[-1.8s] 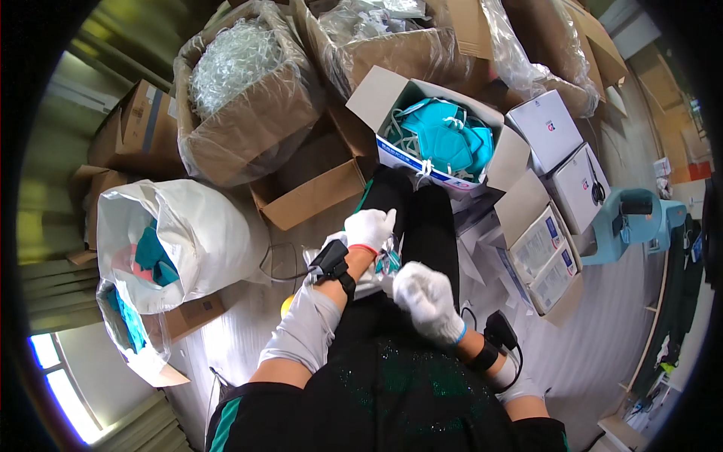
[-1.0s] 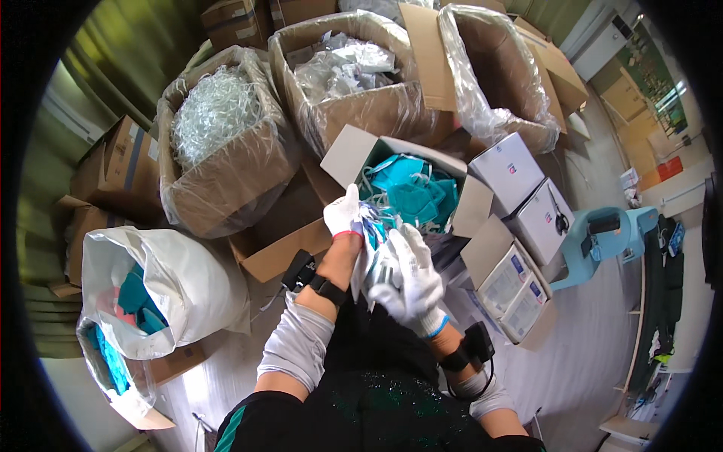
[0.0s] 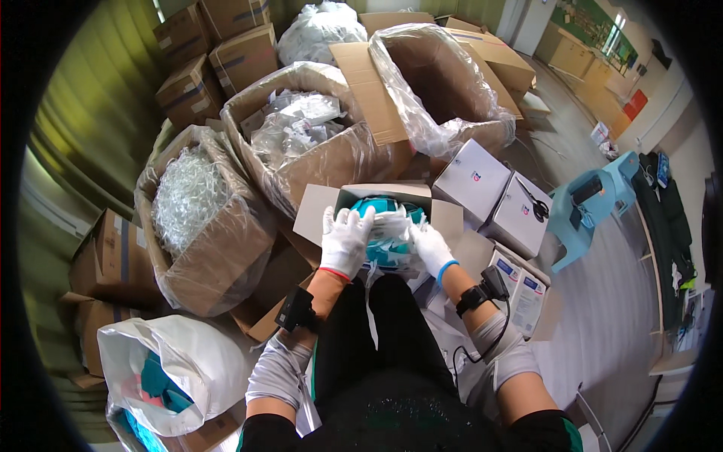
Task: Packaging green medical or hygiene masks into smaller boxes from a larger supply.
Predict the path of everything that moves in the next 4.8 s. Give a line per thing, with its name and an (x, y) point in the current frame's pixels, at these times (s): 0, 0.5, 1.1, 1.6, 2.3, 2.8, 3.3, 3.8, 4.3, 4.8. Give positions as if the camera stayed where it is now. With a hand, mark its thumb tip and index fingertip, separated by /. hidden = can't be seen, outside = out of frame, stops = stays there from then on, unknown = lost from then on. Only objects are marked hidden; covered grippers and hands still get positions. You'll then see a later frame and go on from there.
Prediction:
bunch of plastic mask wrappers: (387, 229) (383, 221) (377, 212) (369, 219) (382, 218) (378, 209) (373, 225) (386, 216) (430, 190) (442, 196)
left hand: (368, 234)/(371, 208) (364, 233)/(373, 207) (355, 215)/(350, 200) (339, 201)/(323, 189) (359, 182)/(349, 179) (358, 180)/(358, 181) (355, 196)/(360, 200) (323, 200)/(332, 204) (364, 223)/(359, 194) (385, 214)/(387, 209)
right hand: (411, 224)/(412, 232) (394, 246)/(403, 227) (401, 213)/(403, 207) (403, 211)/(401, 208) (408, 211)/(408, 206) (390, 206)/(405, 179) (378, 227)/(383, 205) (429, 208)/(428, 205) (459, 194)/(455, 202) (463, 205)/(460, 213)

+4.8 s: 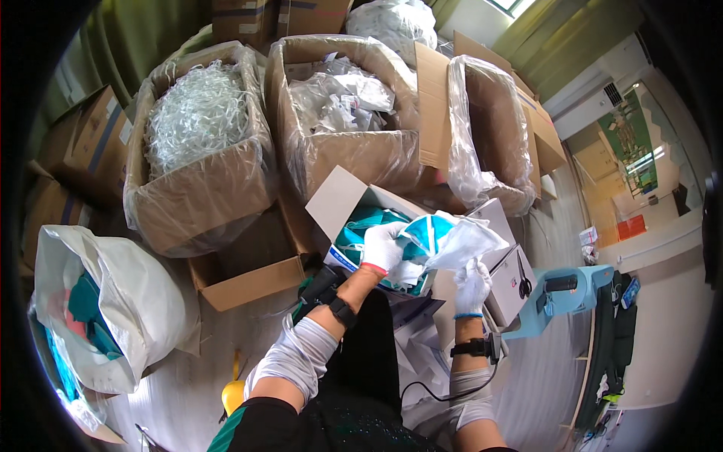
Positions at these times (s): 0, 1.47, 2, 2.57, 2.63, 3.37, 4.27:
bunch of plastic mask wrappers: (461, 242) (478, 274) (477, 281) (487, 301) (488, 309) (433, 236) (397, 220)
single teal mask: (427, 233) (484, 262) (480, 275) (456, 289) (454, 281) hidden hidden
left hand: (409, 237)/(412, 232) (412, 233)/(411, 224) (461, 290)/(460, 276) (445, 301)/(434, 294) (438, 283)/(423, 278) (429, 271)/(427, 255) (389, 244)/(382, 235)
right hand: (475, 259)/(470, 265) (498, 277)/(491, 268) (492, 285)/(482, 270) (494, 302)/(485, 289) (494, 306)/(485, 293) (423, 262)/(414, 253) (394, 259)/(396, 248)

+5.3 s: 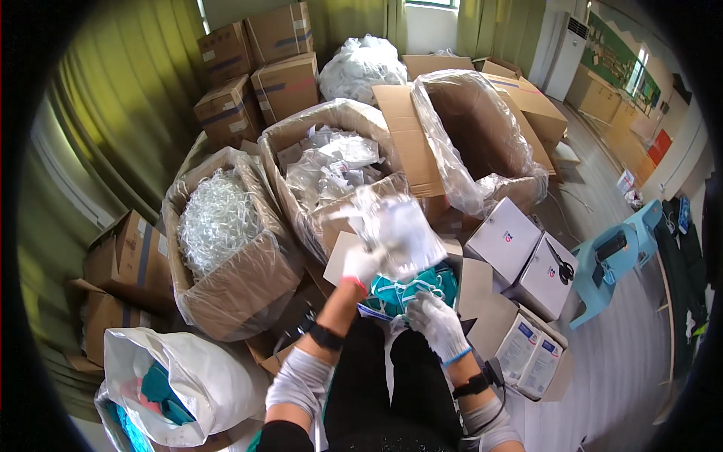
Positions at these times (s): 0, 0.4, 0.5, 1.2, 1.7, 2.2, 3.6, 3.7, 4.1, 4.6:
bunch of plastic mask wrappers: (395, 232) (333, 166) stops
stack of teal masks: hidden hidden hidden hidden hidden (404, 298) (420, 275) (438, 267) (408, 276) (386, 279)
left hand: (384, 243)/(381, 246) (353, 208)/(355, 212) (369, 250)/(367, 256) (400, 329)/(399, 328) (398, 334)/(396, 324) (405, 311)/(399, 294) (395, 298)/(399, 281) (382, 308)/(384, 289) (420, 304)/(412, 279) (386, 288)/(387, 287)
right hand: (425, 300)/(415, 294) (430, 313)/(426, 306) (424, 321)/(423, 314) (441, 288)/(440, 282) (428, 283)/(429, 276) (417, 305)/(413, 296) (447, 271)/(451, 266) (464, 266)/(469, 261) (442, 273)/(448, 263) (409, 310)/(406, 313)

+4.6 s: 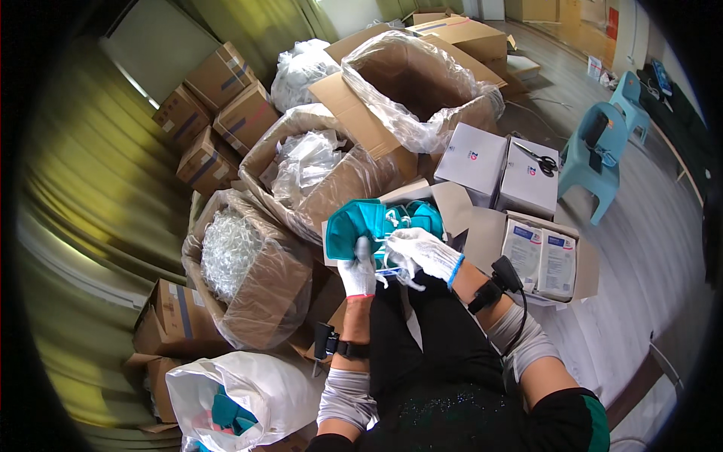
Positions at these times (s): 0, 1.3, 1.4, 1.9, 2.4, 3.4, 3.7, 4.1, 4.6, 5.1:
stack of teal masks: (358, 228) (392, 306) (375, 300) (388, 249) (365, 254) (358, 270) (313, 263) (346, 263) (355, 266) (370, 264)
bundle of white elastic straps: (395, 258) (477, 168) (458, 170) (415, 266) (396, 284) (368, 236) (346, 289) (378, 290) (389, 287) (398, 279)
left hand: (361, 235)/(362, 234) (400, 308)/(392, 290) (387, 303)/(391, 308) (374, 295)/(394, 289) (369, 267)/(377, 274) (364, 281)/(354, 273) (315, 279)/(323, 277) (341, 277)/(342, 270) (366, 283)/(363, 271) (379, 282)/(383, 283)
right hand: (389, 248)/(389, 252) (451, 179)/(452, 179) (440, 184)/(440, 181) (403, 257)/(403, 256) (392, 264)/(397, 267) (361, 216)/(359, 222) (336, 254)/(336, 268) (371, 254)/(366, 268) (370, 269)/(370, 270) (381, 247)/(383, 259)

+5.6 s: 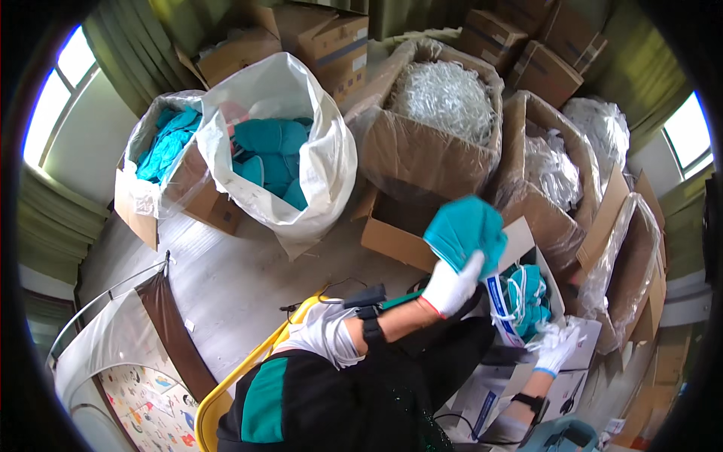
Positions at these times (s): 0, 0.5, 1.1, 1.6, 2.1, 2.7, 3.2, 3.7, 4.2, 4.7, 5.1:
stack of teal masks: (465, 234) (266, 147) stops
bundle of white elastic straps: (549, 337) (541, 326) (541, 326) (534, 330) (535, 329) (530, 337) (536, 320) (554, 351) (551, 344) (544, 342) (476, 385)
left hand: (479, 255)/(482, 248) (333, 134)/(334, 128) (519, 321)/(534, 301) (519, 324)/(508, 334) (514, 342)/(505, 344) (512, 342)/(510, 344) (515, 334)/(509, 336) (507, 317)/(508, 323) (528, 355)/(514, 363) (517, 355)/(500, 361) (459, 390)/(447, 390)
right hand: (579, 325)/(568, 334) (567, 319)/(562, 319) (572, 312)/(564, 324) (567, 319)/(556, 331) (565, 320)/(552, 324) (525, 328)/(517, 330) (535, 313)/(539, 317) (573, 338)/(566, 347) (568, 327)/(563, 329) (536, 339)/(536, 336) (456, 396)/(456, 401)

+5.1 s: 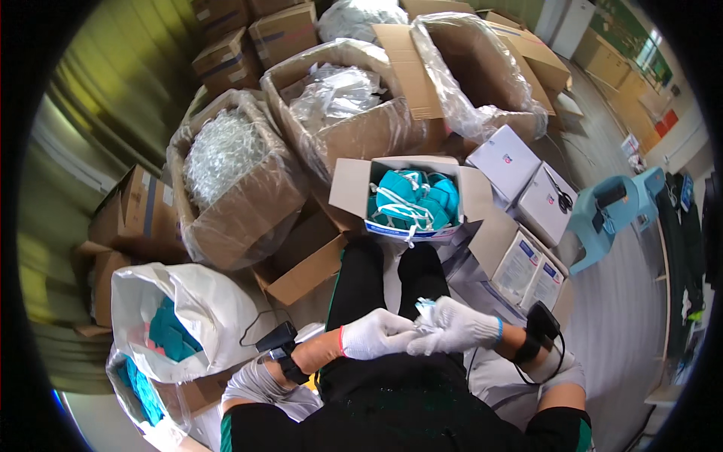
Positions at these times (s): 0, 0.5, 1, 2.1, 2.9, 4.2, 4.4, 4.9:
bundle of white elastic straps: (425, 320) (524, 262) (403, 272) hidden hidden hidden hidden hidden
teal mask with white straps: hidden hidden hidden hidden hidden (406, 211) (400, 191) (352, 171)
teal mask with white straps: hidden hidden hidden hidden hidden (423, 169) (450, 164) (454, 162)
left hand: (414, 339)/(412, 346) (313, 256)/(315, 267) (403, 283)/(391, 264) (251, 188)/(258, 191) (387, 189)/(378, 176) (390, 223)/(391, 216) (380, 202)/(378, 198) (328, 181)/(332, 179)
right hand: (412, 349)/(425, 347) (517, 265)/(506, 266) (400, 260)/(393, 266) (420, 315)/(415, 315) (418, 311)/(412, 314) (438, 181)/(441, 179) (465, 165)/(469, 163) (480, 167)/(482, 163)

